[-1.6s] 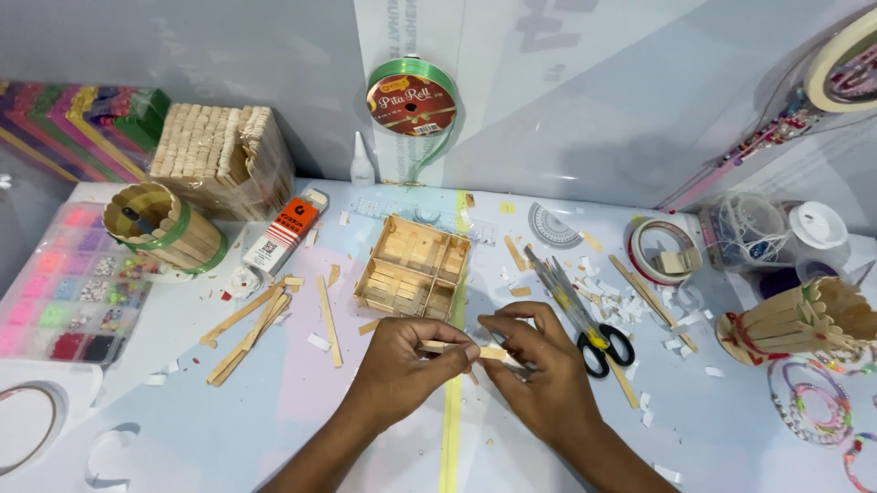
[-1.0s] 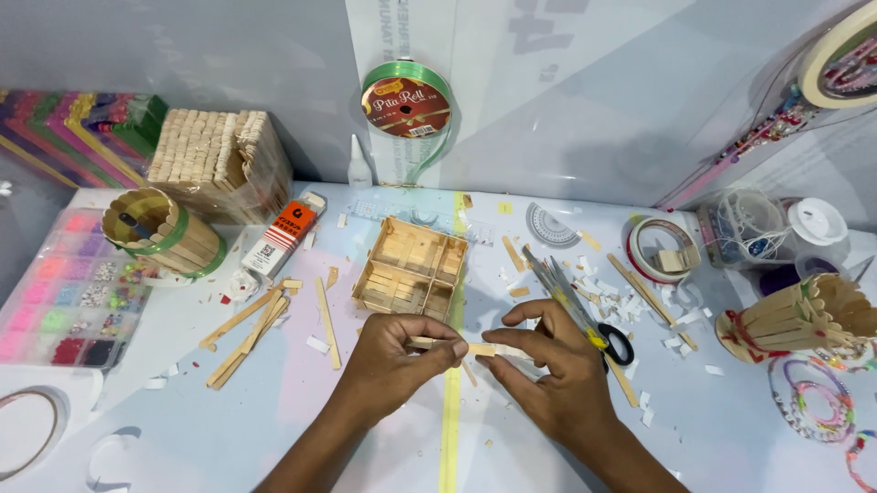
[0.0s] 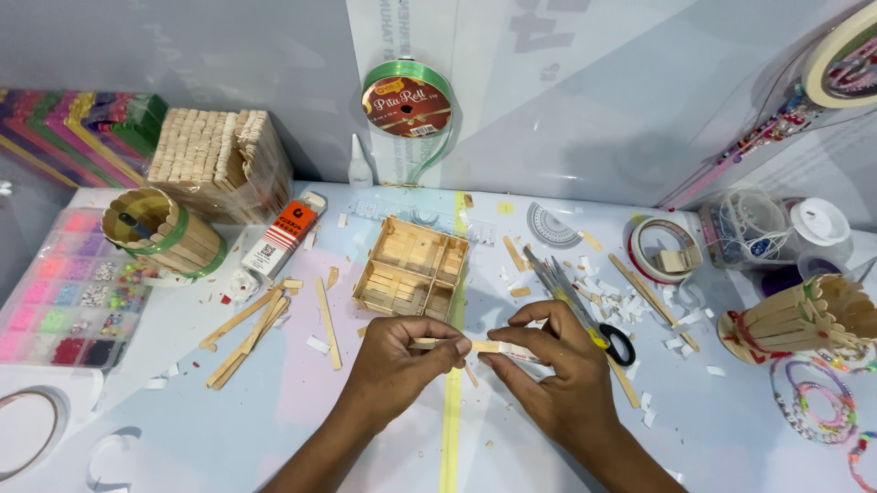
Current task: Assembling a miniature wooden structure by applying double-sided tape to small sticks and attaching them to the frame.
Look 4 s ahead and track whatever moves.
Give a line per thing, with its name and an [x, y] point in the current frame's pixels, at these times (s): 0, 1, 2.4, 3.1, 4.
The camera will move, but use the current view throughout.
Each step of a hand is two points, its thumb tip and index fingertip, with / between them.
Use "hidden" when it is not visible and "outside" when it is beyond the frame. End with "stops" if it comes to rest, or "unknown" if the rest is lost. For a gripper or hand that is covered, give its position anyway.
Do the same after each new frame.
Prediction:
white double-sided tape roll: [518, 355] [519, 361] [514, 368] [515, 368] [523, 375]
left hand: [466, 342]/[470, 344] [464, 347]/[468, 348] [468, 350]/[467, 359] [472, 355]/[469, 360] [475, 361]/[464, 366]
right hand: [484, 356]/[492, 334] [489, 363]/[488, 337] [503, 355]/[489, 349] [509, 355]/[505, 357] [510, 356]/[511, 365]

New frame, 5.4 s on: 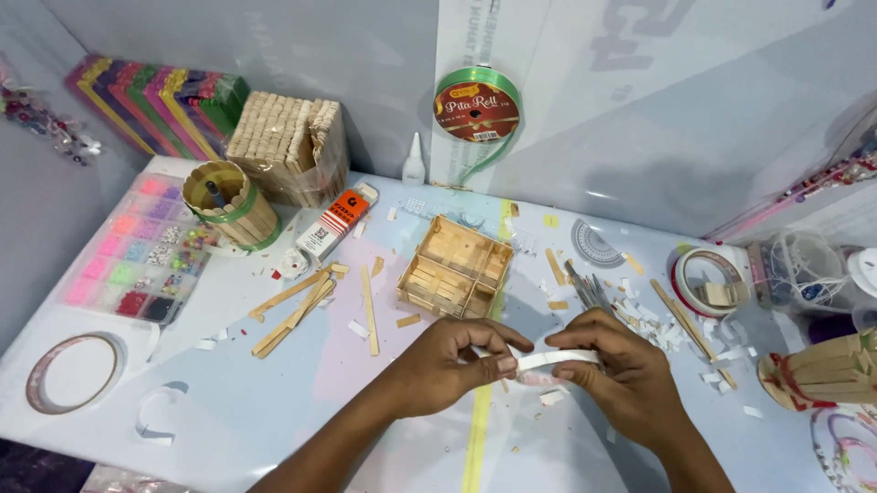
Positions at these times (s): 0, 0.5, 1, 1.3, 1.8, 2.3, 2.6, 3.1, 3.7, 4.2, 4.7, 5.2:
white double-sided tape roll: [551, 367] [545, 353] [531, 382] [531, 379] [531, 374] [539, 337] [530, 323] [534, 329] [540, 335] stops
short wooden stick piece: [408, 320] [408, 320] [408, 320] [437, 317] [494, 311] [567, 303] [563, 324] [569, 341] [564, 357] [564, 361] [561, 367] [552, 368]
left hand: [515, 362]/[509, 378] [521, 364]/[523, 371] [521, 386]/[512, 390] [498, 373]/[506, 339] [525, 391]/[521, 392] [528, 363]/[515, 375] [515, 352]/[513, 359] [519, 352]/[513, 364] [526, 354]/[520, 367] [532, 357]/[525, 367] [535, 361]/[525, 373] [536, 363]/[526, 375]
right hand: [556, 368]/[547, 340] [568, 345]/[555, 332] [415, 325]/[417, 311] [395, 304]/[395, 321] [403, 297]/[400, 302] [577, 314]/[569, 294] [565, 345]/[565, 325] [572, 358]/[578, 343] [568, 373]/[571, 349] [571, 378]/[567, 351] [564, 379]/[561, 356] [557, 377]/[554, 357]

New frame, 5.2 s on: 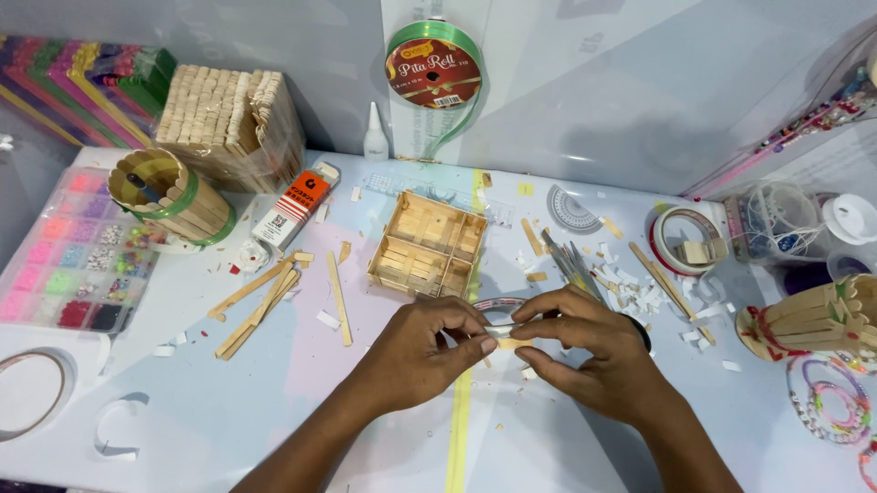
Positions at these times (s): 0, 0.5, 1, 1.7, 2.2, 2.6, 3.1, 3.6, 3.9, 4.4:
white double-sided tape roll: [502, 316] [500, 315] [501, 316] [501, 316] [501, 315] [502, 314] [519, 335] stops

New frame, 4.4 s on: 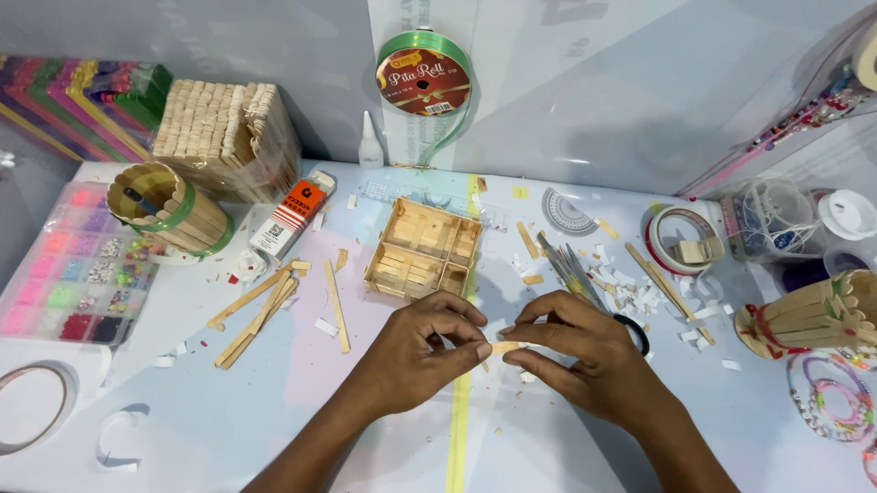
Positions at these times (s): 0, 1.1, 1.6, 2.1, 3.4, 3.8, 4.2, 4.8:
white double-sided tape roll: [518, 342] [516, 355] [522, 341] [501, 313] [502, 311] [506, 314] [507, 314] [512, 321]
black-handled scissors: [600, 307] [600, 307] [600, 307] [599, 315] [614, 403] [562, 411] [549, 402] [526, 380]
short wooden stick piece: [507, 348] [489, 358] [489, 352] hidden hidden [491, 337] [493, 340] [498, 347]
left hand: [488, 348]/[487, 356] [498, 354]/[494, 367] [497, 348]/[500, 360] [482, 331]/[483, 344] [483, 333]/[487, 344] [487, 338]/[489, 347] [489, 339]/[491, 353] [497, 347]/[495, 362]
right hand: [508, 360]/[505, 334] [504, 370]/[496, 346] [512, 354]/[501, 321] [620, 341]/[615, 316] [640, 459]/[602, 411] [593, 447]/[560, 426] [572, 429]/[539, 413] [540, 411]/[514, 388]

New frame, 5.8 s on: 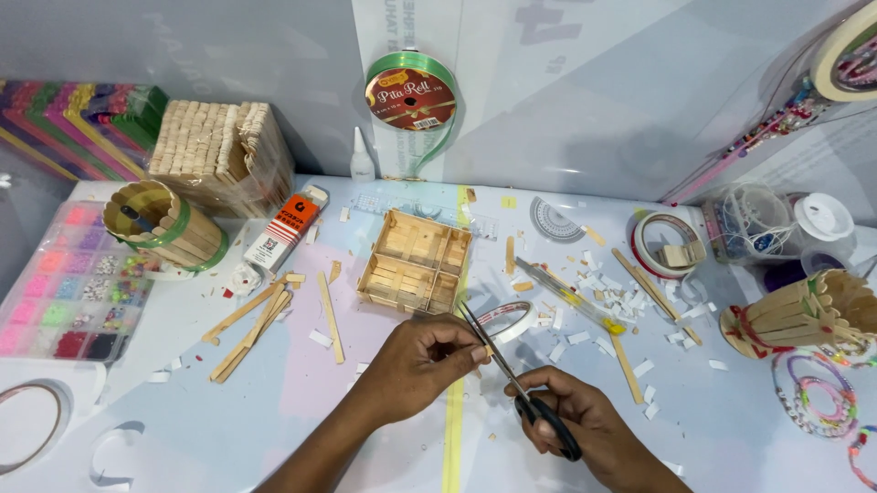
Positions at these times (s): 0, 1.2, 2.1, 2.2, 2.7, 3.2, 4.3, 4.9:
white double-sided tape roll: [502, 323] [503, 322] [485, 294] [484, 293] [504, 318] [564, 298] [541, 305] [541, 305]
black-handled scissors: [515, 383] [517, 383] [626, 326] [627, 334] [602, 309] stops
short wooden stick piece: [488, 351] [486, 352] [469, 331] [471, 330] [486, 352] [457, 309] hidden hidden
left hand: [487, 351]/[486, 364] [486, 353]/[485, 363] [465, 333]/[470, 339] [465, 332]/[472, 337] [484, 355]/[482, 363] [455, 316]/[460, 319] [481, 342]/[474, 308] [479, 336]/[482, 347]
right hand: [531, 419]/[507, 393] [529, 415]/[506, 393] [632, 357]/[635, 330] [629, 362]/[642, 337] [553, 344]/[550, 288] [543, 342]/[558, 340] [484, 334]/[490, 347] [489, 333]/[491, 342]

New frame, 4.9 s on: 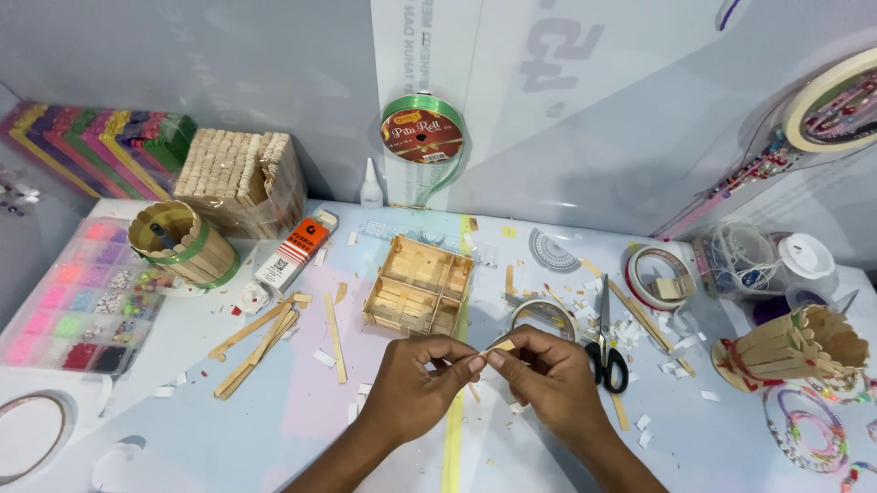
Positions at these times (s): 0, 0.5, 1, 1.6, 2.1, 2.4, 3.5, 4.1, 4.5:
black-handled scissors: [604, 337] [604, 337] [604, 337] [604, 337] [604, 337] [604, 337] [608, 336] [611, 339] [590, 357]
strip of wooden sticks: [491, 351] [507, 343] [521, 333] [533, 340] [530, 332] [530, 332] [476, 334] stops
left hand: [482, 359]/[485, 370] [478, 356]/[479, 372] [474, 351]/[474, 370] [484, 361]/[473, 382] [485, 358]/[474, 379] [485, 361]/[475, 381] [470, 346]/[472, 344] [466, 348]/[473, 333] [468, 348]/[471, 340]
right hand: [491, 356]/[493, 366] [514, 341]/[520, 351] [547, 325]/[551, 335] [493, 360]/[493, 360] [522, 338]/[530, 355] [563, 317]/[573, 339] [601, 364]/[623, 346] [604, 362]/[612, 349] [604, 384]/[594, 352]

